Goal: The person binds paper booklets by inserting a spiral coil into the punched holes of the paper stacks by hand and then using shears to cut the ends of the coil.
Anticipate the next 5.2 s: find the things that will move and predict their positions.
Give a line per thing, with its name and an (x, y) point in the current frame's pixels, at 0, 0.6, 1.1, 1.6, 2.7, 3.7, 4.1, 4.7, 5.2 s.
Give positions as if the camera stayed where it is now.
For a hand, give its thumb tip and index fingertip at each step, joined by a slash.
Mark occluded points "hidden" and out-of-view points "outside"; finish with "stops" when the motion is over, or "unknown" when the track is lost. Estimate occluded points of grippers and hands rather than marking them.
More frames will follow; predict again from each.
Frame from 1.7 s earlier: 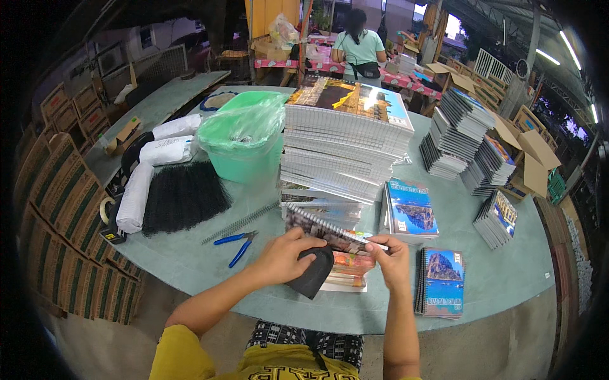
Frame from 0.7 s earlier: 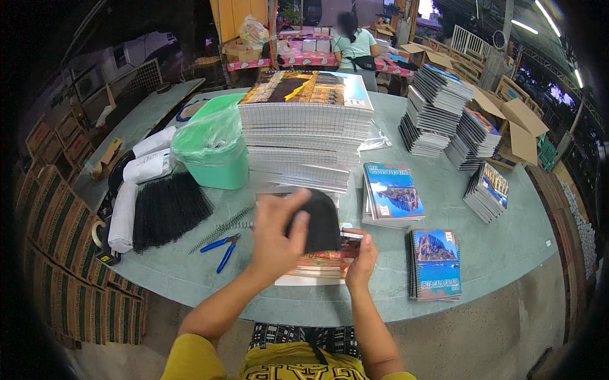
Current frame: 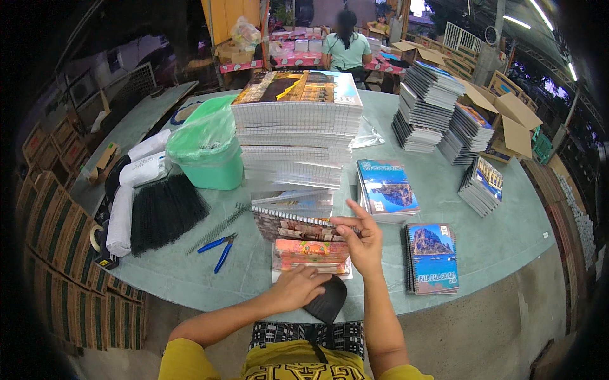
blue-handled shears: (222, 247) (222, 247) (222, 247) (222, 247) (241, 230) (199, 179) (189, 178) (231, 259) (231, 259)
booklet with blue coastal cover: (295, 227) (285, 229) (283, 231) (286, 225) (280, 235) (277, 235) (291, 234) (437, 214) (432, 259)
black spiral coil: (290, 216) (292, 219) (278, 226) (283, 210) (283, 222) (277, 230) (290, 230) (466, 197) (454, 255)
left hand: (326, 287)/(331, 268) (355, 238)/(353, 228) (356, 241)/(357, 231) (255, 236)/(252, 228) (252, 239)/(257, 242) (224, 182)/(219, 178) (208, 182)/(200, 170) (203, 237)/(198, 229) (197, 236)/(194, 230)
right hand: (340, 225)/(342, 209) (352, 236)/(350, 229) (353, 240)/(354, 231) (342, 219)/(347, 203) (268, 218)/(269, 207) (292, 238)/(297, 226) (303, 239)/(310, 233) (466, 234)/(466, 218) (454, 251)/(457, 242)

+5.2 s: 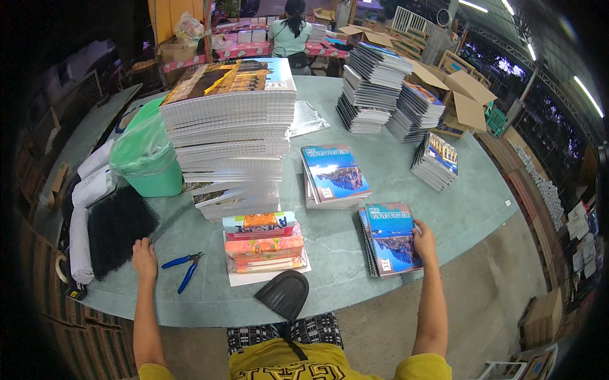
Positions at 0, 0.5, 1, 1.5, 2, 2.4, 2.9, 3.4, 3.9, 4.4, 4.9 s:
black rubber pad: (284, 294) (284, 294) (284, 294) (284, 294) (284, 294) (284, 294) (284, 294) (284, 294) (284, 294) (284, 294) (204, 241)
booklet with blue rocky-island cover: hidden hidden (394, 145) (258, 202) (257, 232) (242, 239) (257, 239) (259, 234) (259, 236) (262, 232) (252, 231)
booklet with blue coastal cover: (335, 173) (338, 171) (316, 183) (288, 200) (253, 220) (255, 213) stops
black spiral coil: (167, 226) (164, 224) (175, 262) (176, 248) (176, 240) (185, 251) (173, 290) (186, 257) (179, 245) (182, 235) (167, 253)
left hand: (152, 248)/(149, 242) (140, 244)/(139, 241) (180, 241)/(172, 217) (233, 211)/(230, 182) (201, 230)/(200, 220) (199, 236)/(196, 220) (184, 237)/(182, 227) (209, 234)/(208, 235) (195, 235)/(194, 227) (195, 234)/(193, 228) (209, 245)/(198, 226)
right hand: (414, 229)/(416, 219) (329, 202)/(318, 186) (453, 185)/(450, 168) (300, 222)/(320, 180) (307, 216)/(306, 211) (244, 231)/(241, 211) (226, 247)/(226, 235) (221, 229)/(217, 218) (222, 231)/(224, 222) (216, 228)/(220, 220) (260, 222)/(265, 217)

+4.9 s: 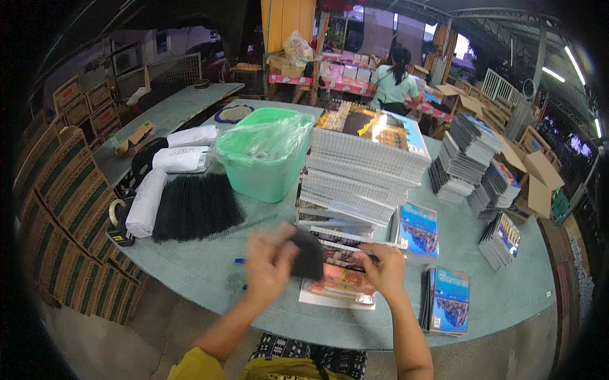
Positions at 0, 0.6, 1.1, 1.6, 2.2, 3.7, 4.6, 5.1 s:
black rubber pad: (304, 255) (313, 260) (325, 259) (338, 253) (349, 292) (344, 326) stops
blue-handled shears: (242, 268) (242, 268) (242, 268) (242, 268) (242, 268) (242, 268) (281, 259) (278, 250)
booklet with blue rocky-island cover: (343, 259) (340, 260) (355, 259) (366, 262) (353, 254) (344, 258) (345, 258) (340, 260)
black spiral coil: (262, 253) (269, 239) (266, 246) (300, 238) (331, 239) (325, 246) (342, 242) (345, 248)
left hand: (301, 259)/(300, 240) (308, 261)/(315, 245) (317, 261)/(323, 246) (325, 245)/(330, 230) (349, 273)/(356, 261) (382, 277)/(384, 269) (281, 275)/(287, 260) (284, 264)/(286, 259)
right hand: (353, 254)/(358, 250) (345, 258)/(346, 255) (359, 264)/(360, 258) (373, 263)/(371, 257) (378, 262)/(370, 259) (370, 276)/(368, 267) (308, 241)/(300, 224) (306, 240)/(305, 230)

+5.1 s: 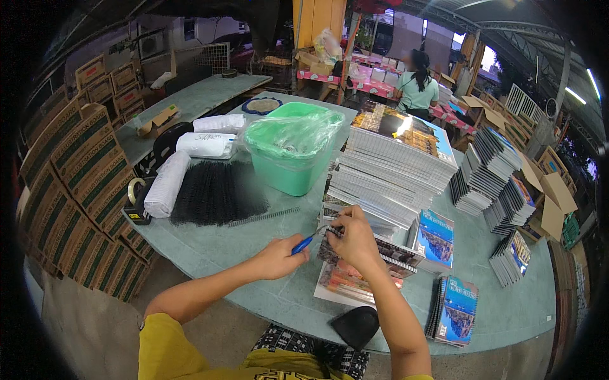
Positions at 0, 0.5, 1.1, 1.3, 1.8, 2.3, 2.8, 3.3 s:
blue-handled shears: (305, 242) (292, 229) (297, 124) (276, 219) (272, 246) stops
booklet with blue rocky-island cover: (366, 258) (368, 261) (374, 263) (356, 264) (461, 318) stops
booklet with blue coastal cover: (435, 237) (435, 237) (435, 237) (435, 237) (435, 237) (437, 238) (499, 234) (422, 241)
black spiral coil: (369, 247) (372, 250) (378, 262) (357, 261) (443, 310) stops
left hand: (307, 257)/(308, 252) (300, 251)/(300, 249) (302, 138)/(294, 130) (277, 226)/(271, 214) (269, 239)/(261, 232) (257, 243)/(254, 236) (338, 271)/(342, 245) (399, 238)/(403, 218)
right hand: (331, 236)/(331, 226) (329, 240)/(332, 231) (326, 254)/(327, 247) (379, 275)/(378, 264) (450, 311)/(460, 302) (409, 258)/(407, 245) (508, 258)/(518, 245) (422, 287)/(458, 264)

